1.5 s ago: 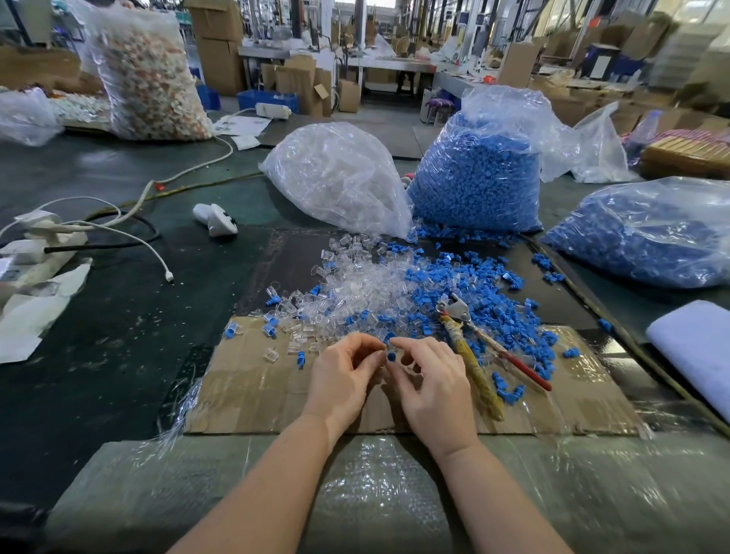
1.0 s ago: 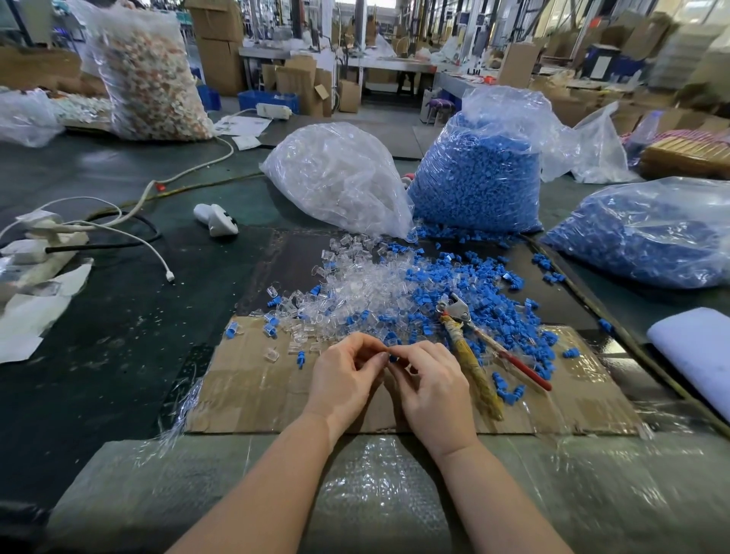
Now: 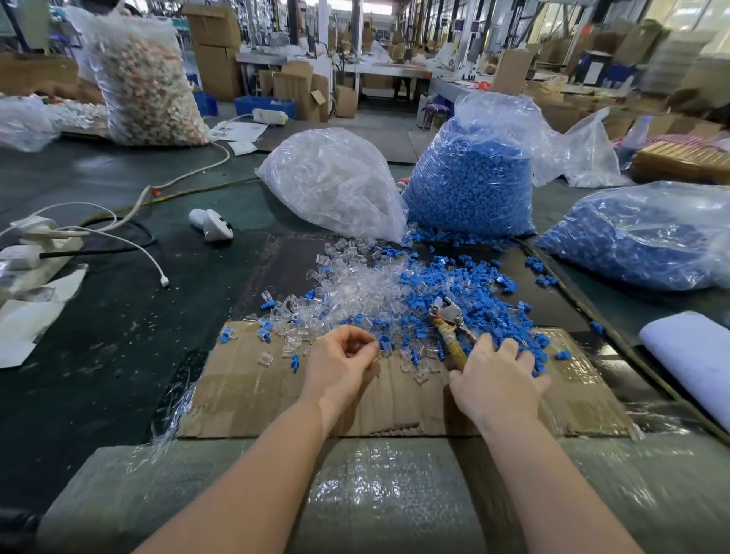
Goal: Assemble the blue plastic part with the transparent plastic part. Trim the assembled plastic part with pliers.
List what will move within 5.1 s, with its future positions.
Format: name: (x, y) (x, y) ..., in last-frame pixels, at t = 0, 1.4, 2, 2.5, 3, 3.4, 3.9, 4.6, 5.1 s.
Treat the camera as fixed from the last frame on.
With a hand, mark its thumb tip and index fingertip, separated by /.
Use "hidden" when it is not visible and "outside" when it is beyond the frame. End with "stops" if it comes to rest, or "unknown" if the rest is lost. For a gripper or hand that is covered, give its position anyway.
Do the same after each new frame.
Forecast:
pliers with red and yellow handles: (463, 343) (416, 358) (423, 357) (418, 350) (425, 348) (408, 359) (406, 361) (410, 360) (454, 343)
small blue and clear plastic part: (375, 353) (362, 320) (364, 319) (369, 315) (359, 320) (360, 312) (360, 316) (363, 322) (301, 329)
left hand: (377, 345)/(378, 342) (367, 331)/(376, 305) (365, 333)/(371, 304) (365, 323)/(373, 308) (358, 327)/(362, 315) (356, 318)/(354, 304) (353, 318)/(353, 306) (354, 323)/(350, 312) (265, 314)/(272, 309)
right hand: (453, 364)/(486, 335) (419, 365)/(400, 362) (435, 383)/(395, 355) (429, 374)/(390, 330) (426, 371)/(394, 332) (411, 387)/(372, 344) (406, 386)/(367, 352) (407, 380)/(394, 327) (446, 357)/(457, 314)

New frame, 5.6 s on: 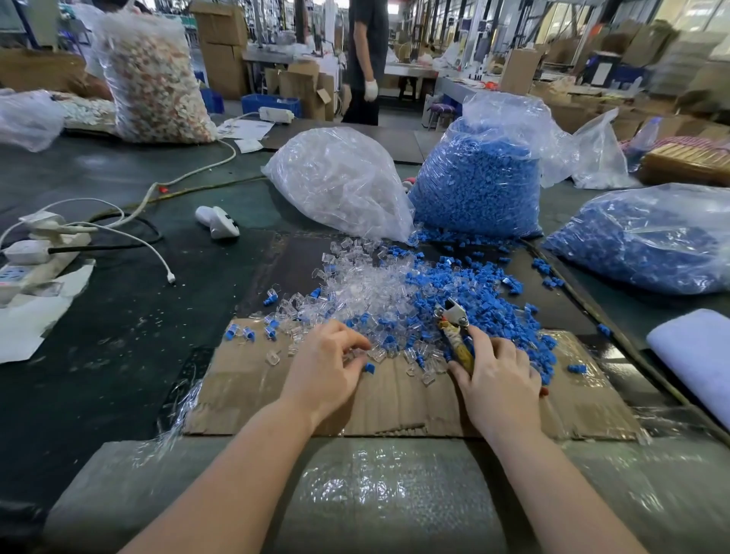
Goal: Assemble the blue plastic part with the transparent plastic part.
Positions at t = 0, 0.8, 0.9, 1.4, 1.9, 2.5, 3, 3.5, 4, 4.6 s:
small blue plastic part: (368, 367) (380, 362) (374, 360) (381, 363) (388, 366) (390, 359) (387, 361) stops
small transparent plastic part: hidden (395, 355) (388, 356) (371, 355) (375, 352) (379, 353) (381, 357) stops
left hand: (366, 351)/(372, 340) (387, 364)/(393, 343) (389, 363)/(394, 335) (367, 347)/(369, 339) (375, 361)/(378, 342) (378, 356)/(384, 350) (381, 360)/(388, 352) stops
right hand: (450, 354)/(475, 319) (407, 364)/(401, 354) (395, 357)/(388, 347) (383, 354)/(374, 353) (404, 368)/(401, 363) (400, 365)/(404, 365) (394, 367)/(400, 372) (385, 367)/(394, 367) (381, 371)/(389, 357) (459, 362)/(491, 332)

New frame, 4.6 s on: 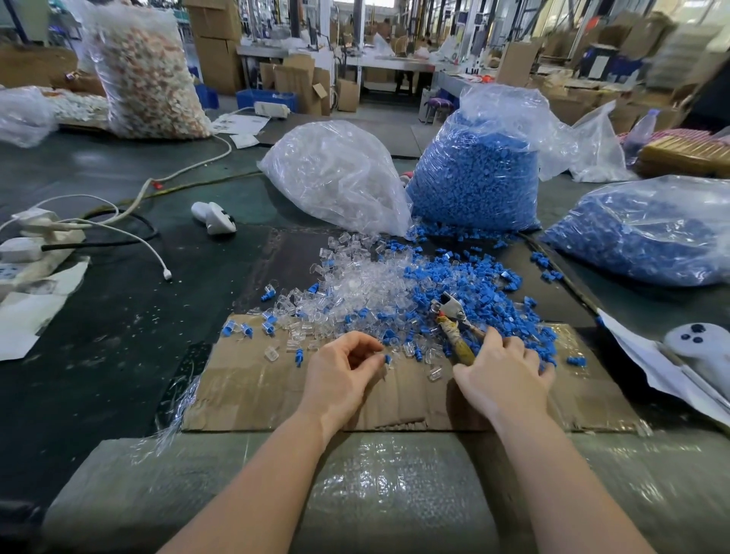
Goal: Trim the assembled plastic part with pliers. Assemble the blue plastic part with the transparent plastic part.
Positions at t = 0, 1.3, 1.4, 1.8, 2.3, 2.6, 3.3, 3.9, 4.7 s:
pliers with red and yellow handles: (465, 338) (409, 359) (410, 360) (409, 361) (414, 361) (425, 349) (459, 337) (466, 337) (466, 337)
small blue plastic part: (387, 359) (365, 313) (366, 313) (368, 315) (371, 319) hidden hidden hidden hidden
small transparent plastic part: (384, 355) (367, 317) (367, 317) (368, 319) hidden hidden hidden hidden hidden
left hand: (383, 357)/(389, 351) (361, 317)/(359, 312) (360, 319)/(359, 314) (361, 317)/(361, 312) (364, 318)/(362, 311) (332, 313)/(334, 309) (317, 319)/(320, 308) (397, 356)/(396, 354) (394, 354)/(396, 355)
right hand: (459, 356)/(491, 326) (405, 358)/(409, 369) (403, 357)/(409, 370) (404, 356)/(409, 370) (406, 361)/(413, 376) (419, 359)/(421, 319) (447, 348)/(480, 314) (422, 361)/(431, 360) (421, 358)/(414, 339)

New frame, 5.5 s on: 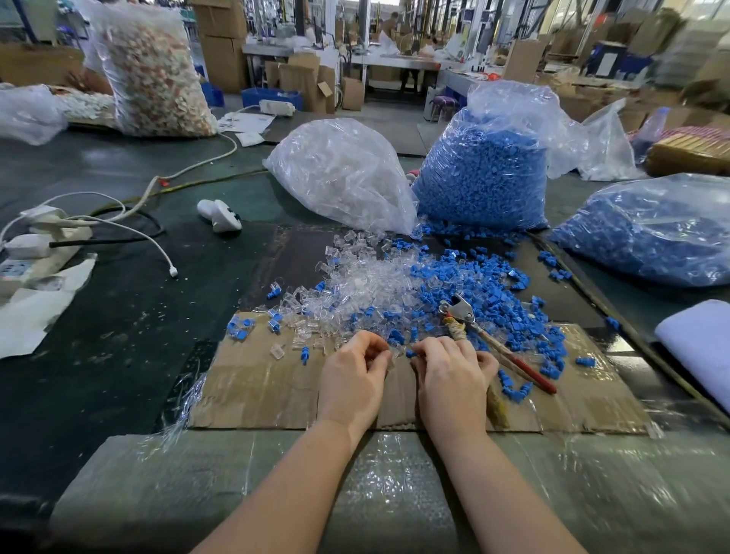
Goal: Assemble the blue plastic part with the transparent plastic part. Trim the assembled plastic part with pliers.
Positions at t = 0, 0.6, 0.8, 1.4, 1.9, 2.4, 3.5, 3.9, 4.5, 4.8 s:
pliers with red and yellow handles: (478, 338) (478, 338) (478, 338) (478, 338) (478, 338) (475, 342) (429, 356) (435, 358) stops
small blue plastic part: (409, 353) (399, 354) (399, 357) (399, 356) (397, 355) (397, 351) (376, 311) (380, 311) (380, 315) (379, 318)
left hand: (389, 349)/(394, 351) (394, 353)/(399, 352) (396, 355)/(404, 354) (393, 350)/(399, 351) (395, 351)/(397, 350) (393, 348)/(395, 347) (372, 311)/(373, 312) (374, 310)/(375, 312) (373, 318)/(375, 317) (373, 322)/(374, 320)
right hand: (426, 359)/(420, 359) (404, 365)/(405, 359) (402, 363)/(403, 358) (399, 365)/(400, 351) (436, 349)/(455, 324) (466, 351)/(494, 333) (426, 379)/(413, 364) (430, 377)/(417, 366) (427, 376)/(419, 371) (426, 378)/(431, 383)

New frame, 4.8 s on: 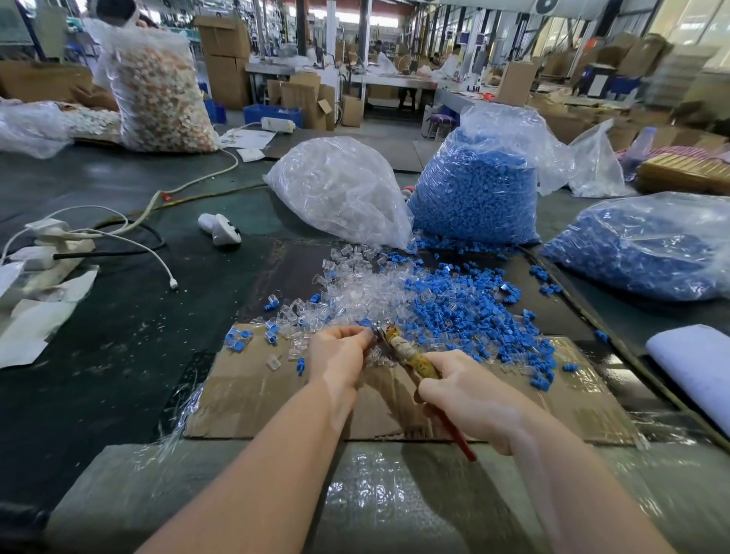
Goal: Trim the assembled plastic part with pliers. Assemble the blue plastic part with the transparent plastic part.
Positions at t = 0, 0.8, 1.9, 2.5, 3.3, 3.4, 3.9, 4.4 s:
pliers with red and yellow handles: (422, 370) (418, 373) (459, 353) stops
left hand: (368, 334)/(369, 332) (370, 328)/(372, 329) (384, 348)/(385, 334) (379, 357)/(376, 327) (380, 359)/(376, 340) (388, 361)/(381, 338) (374, 355)/(387, 335) (389, 355)/(387, 337)
right hand: (419, 388)/(423, 393) (418, 396)/(416, 398) (439, 363)/(480, 329) (503, 346)/(500, 324) (425, 337)/(421, 328) (412, 345)/(408, 340) (423, 343)/(416, 335) (511, 342)/(501, 324)

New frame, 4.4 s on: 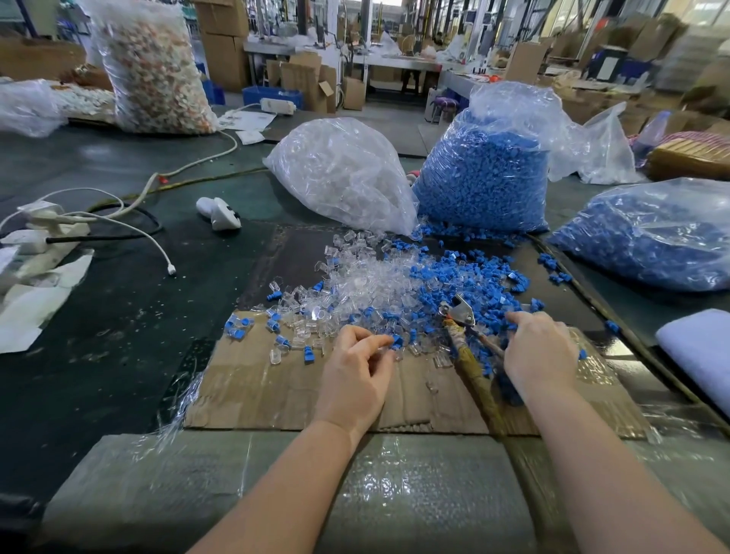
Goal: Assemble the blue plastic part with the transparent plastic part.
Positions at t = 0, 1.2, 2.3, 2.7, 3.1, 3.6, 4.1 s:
small blue plastic part: hidden hidden (445, 323) (400, 356) stops
left hand: (395, 345)/(393, 327) (389, 344)/(394, 329) (387, 344)/(395, 337) (390, 350)/(398, 346) stops
right hand: (520, 332)/(510, 314) (516, 333)/(504, 311) (451, 321)/(445, 316) (408, 358)/(404, 353) (401, 366)/(398, 359) (396, 365)/(392, 347) (392, 365)/(392, 352)

